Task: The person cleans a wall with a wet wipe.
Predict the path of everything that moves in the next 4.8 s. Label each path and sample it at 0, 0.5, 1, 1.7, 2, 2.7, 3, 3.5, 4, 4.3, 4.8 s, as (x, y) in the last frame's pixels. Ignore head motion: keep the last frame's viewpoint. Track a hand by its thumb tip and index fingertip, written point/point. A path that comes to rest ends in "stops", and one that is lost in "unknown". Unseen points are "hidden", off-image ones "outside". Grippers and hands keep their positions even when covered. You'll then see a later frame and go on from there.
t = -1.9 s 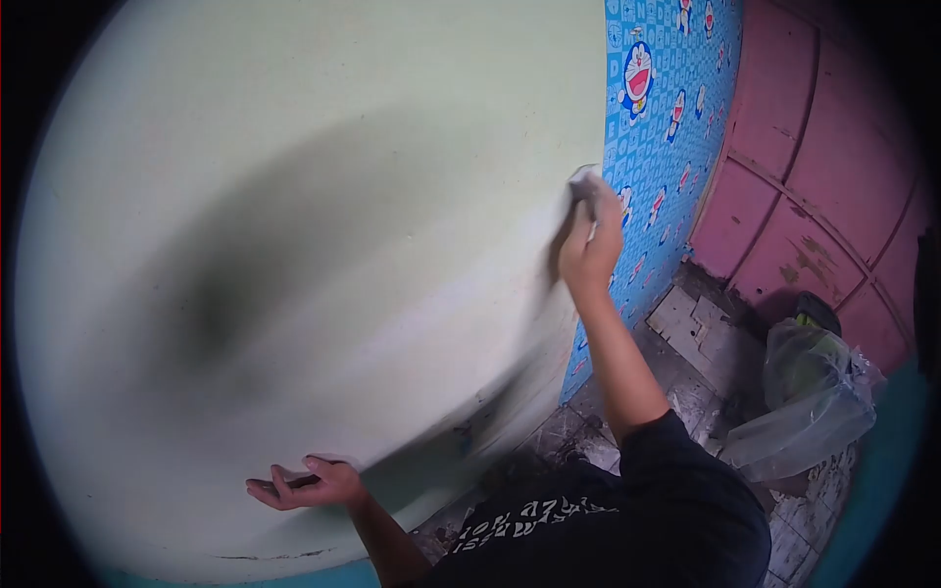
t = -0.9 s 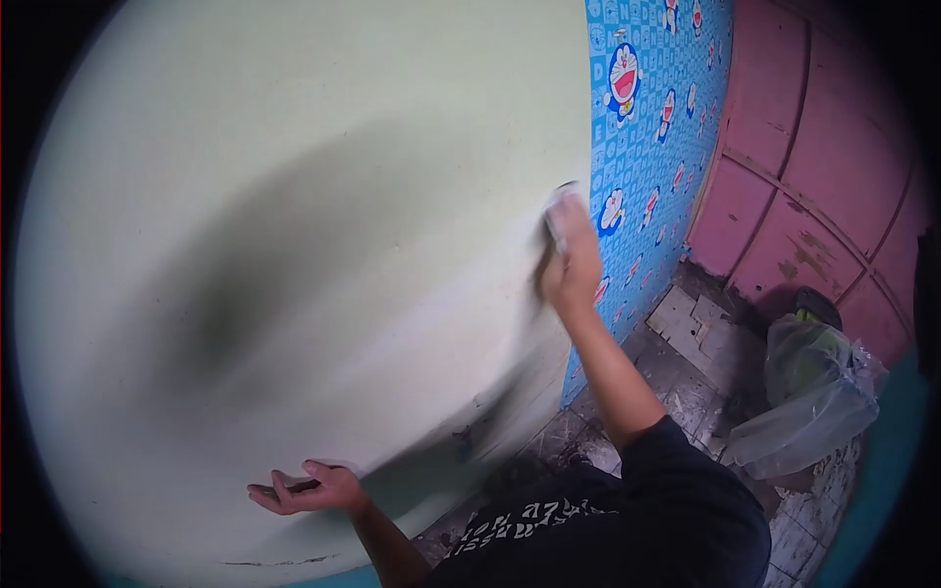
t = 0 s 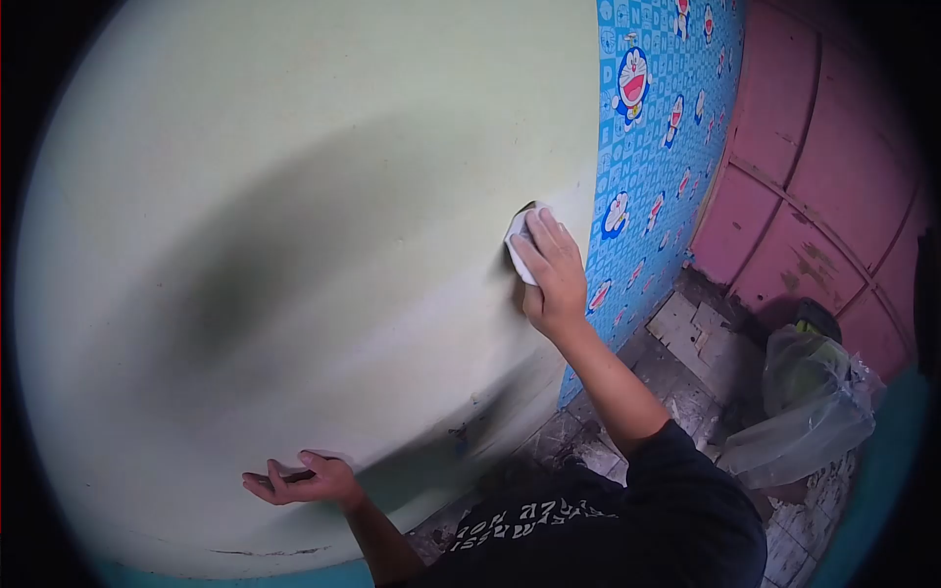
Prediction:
folded grey-white wipe: (525, 243) (554, 225) (539, 281) (640, 225) (634, 199) (562, 196) (555, 174) (568, 188) (579, 93) (577, 180) (594, 199)
left hand: (296, 452)/(266, 458) (295, 450)/(266, 459) (318, 456)/(272, 467) (559, 272)/(541, 234) (556, 281)/(544, 245) (508, 303)/(474, 278) (479, 276)/(438, 252) (444, 106)/(427, 25) (434, 101)/(381, 10) (404, 117)/(361, 34) (273, 124)/(251, 27)
right hand: (539, 257)/(520, 231) (558, 249)/(551, 214) (547, 305)/(530, 279) (648, 239)/(639, 218) (639, 212)/(624, 195) (591, 194)/(574, 195) (587, 181)/(569, 183) (597, 191)/(579, 197) (596, 107)/(579, 98) (593, 176)/(575, 178) (593, 220)/(582, 187)

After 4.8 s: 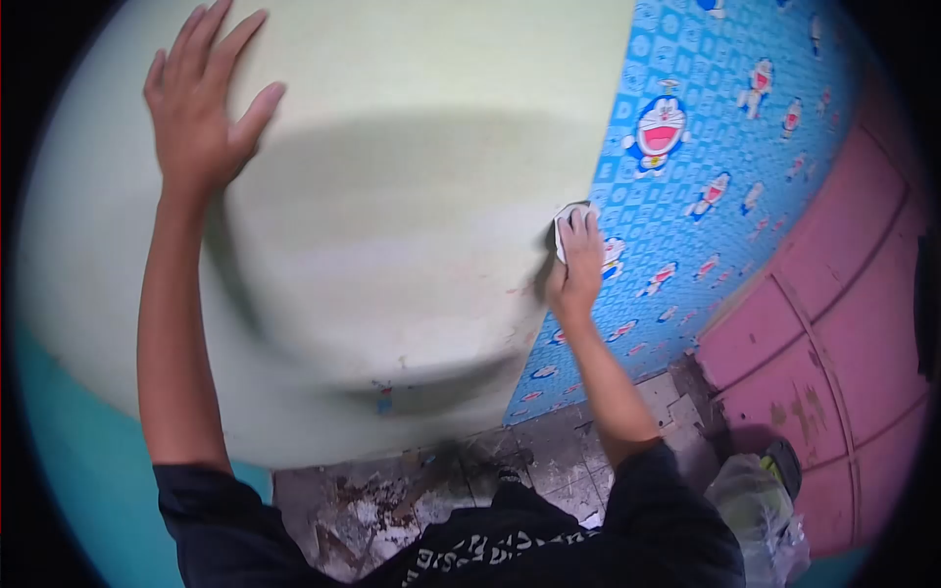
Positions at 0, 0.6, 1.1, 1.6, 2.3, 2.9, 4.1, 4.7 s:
folded grey-white wipe: (573, 229) (557, 216) (565, 203) (570, 162) (555, 226) (536, 236) (526, 213) (529, 178)
left hand: (277, 74)/(273, 6) (254, 73)/(252, 9) (253, 73)/(249, 11) (254, 73)/(246, 15) stops
right hand: (566, 249)/(564, 212) (540, 228)/(547, 190) (553, 223)/(556, 180) (552, 190)/(560, 144) (542, 252)/(545, 212) (527, 259)/(523, 218) (521, 238)/(513, 196) (521, 209)/(514, 163)

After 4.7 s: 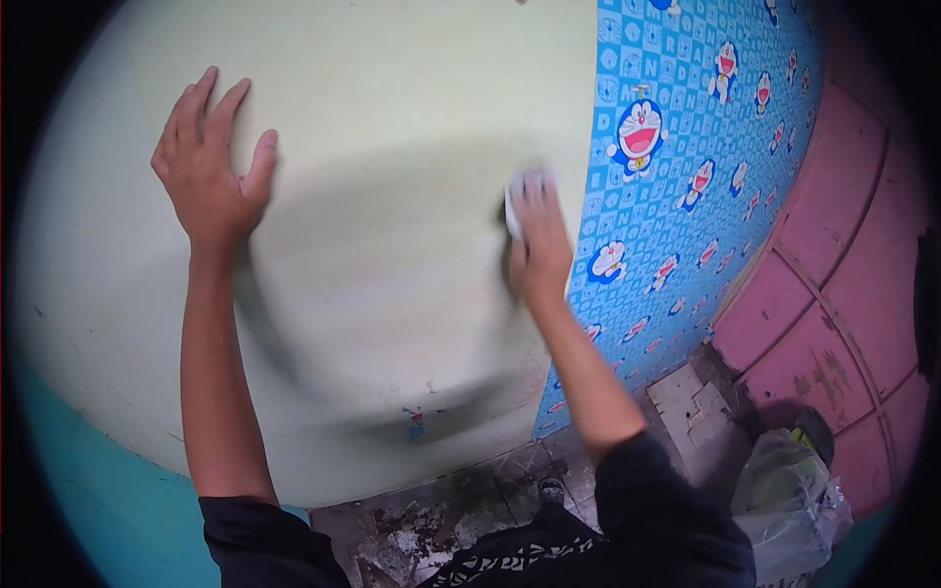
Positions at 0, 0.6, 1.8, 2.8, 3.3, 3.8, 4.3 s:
folded grey-white wipe: (526, 198) (538, 152) (543, 67) (522, 216) (566, 177) (553, 201) (493, 251)
left hand: (260, 133)/(248, 82) (259, 134)/(245, 84) (260, 133)/(247, 85) (260, 133)/(244, 89) (260, 144)/(245, 98) (300, 307)/(274, 271) (303, 361)/(263, 341)
right hand: (524, 228)/(511, 187) (537, 186)/(522, 140) (539, 116)/(521, 71) (519, 238)/(507, 205) (543, 208)/(546, 167) (544, 230)/(531, 194) (505, 273)/(483, 246)

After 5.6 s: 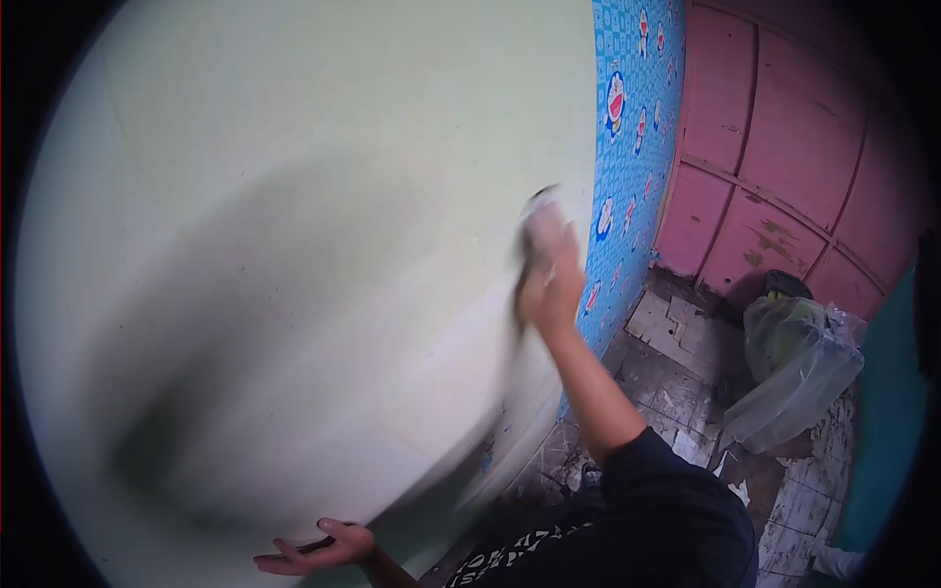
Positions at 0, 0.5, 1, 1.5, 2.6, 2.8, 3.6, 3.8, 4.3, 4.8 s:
folded grey-white wipe: (541, 220) (556, 226) (521, 248) (582, 210) (547, 240) (555, 238) (541, 247) (548, 251) (515, 273) (536, 264)
left hand: (314, 521)/(268, 537) (319, 527)/(273, 536) (318, 523)/(274, 533) (324, 525)/(284, 532) (325, 523)/(285, 524) (326, 523)/(289, 527) stops
right hand: (544, 252)/(529, 216) (552, 252)/(551, 227) (524, 274)/(516, 242) (571, 225)/(572, 212) (541, 271)/(539, 232) (547, 267)/(548, 232) (544, 282)/(528, 245) (543, 281)/(539, 246) (516, 302)/(508, 267) (534, 292)/(526, 254)

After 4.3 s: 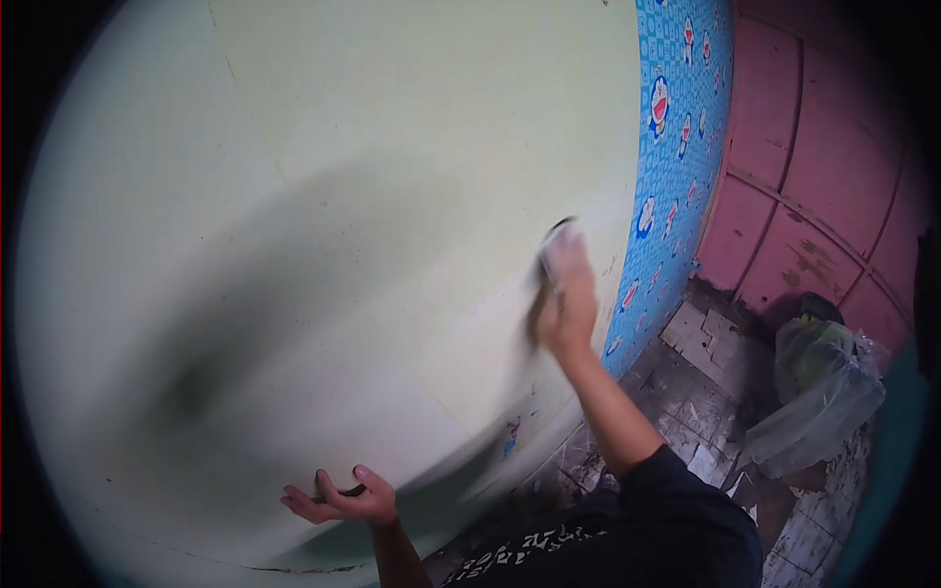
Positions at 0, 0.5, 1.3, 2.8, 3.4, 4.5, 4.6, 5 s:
folded grey-white wipe: (557, 251) (577, 246) (510, 291) (576, 232) (527, 256) (557, 235) (593, 218) (575, 224)
right hand: (556, 279)/(551, 245) (573, 272)/(568, 236) (517, 319)/(493, 284) (571, 260)/(566, 226) (535, 288)/(521, 254) (561, 259)/(563, 227) (582, 246)/(589, 215) (570, 253)/(567, 218)

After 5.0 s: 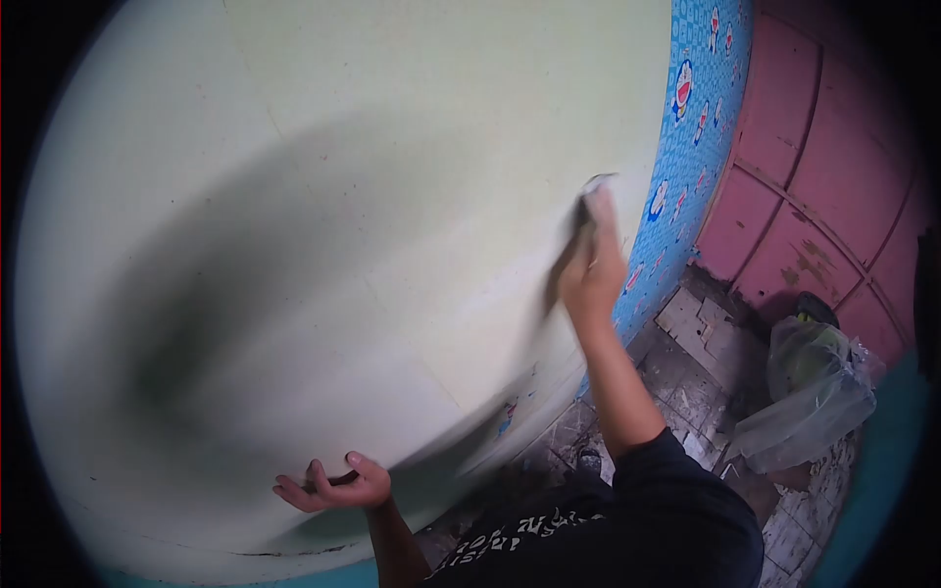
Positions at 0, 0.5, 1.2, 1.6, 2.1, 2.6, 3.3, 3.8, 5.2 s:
folded grey-white wipe: (597, 200) (572, 206) (564, 214) (579, 203) (617, 179) (546, 222) (565, 220) (604, 202) (640, 152)
left hand: (345, 455)/(308, 459) (346, 455)/(311, 459) (345, 454)/(310, 459) (345, 454)/(311, 459) (344, 453)/(309, 458) (345, 455)/(309, 459) (344, 457)/(306, 465) (371, 439)/(321, 454) (565, 251)/(553, 223)
right hand: (590, 231)/(589, 194) (587, 241)/(579, 196) (580, 246)/(566, 207) (587, 234)/(570, 201) (609, 214)/(604, 175) (558, 250)/(535, 216) (575, 245)/(556, 211) (604, 226)/(591, 195) (653, 167)/(638, 158)

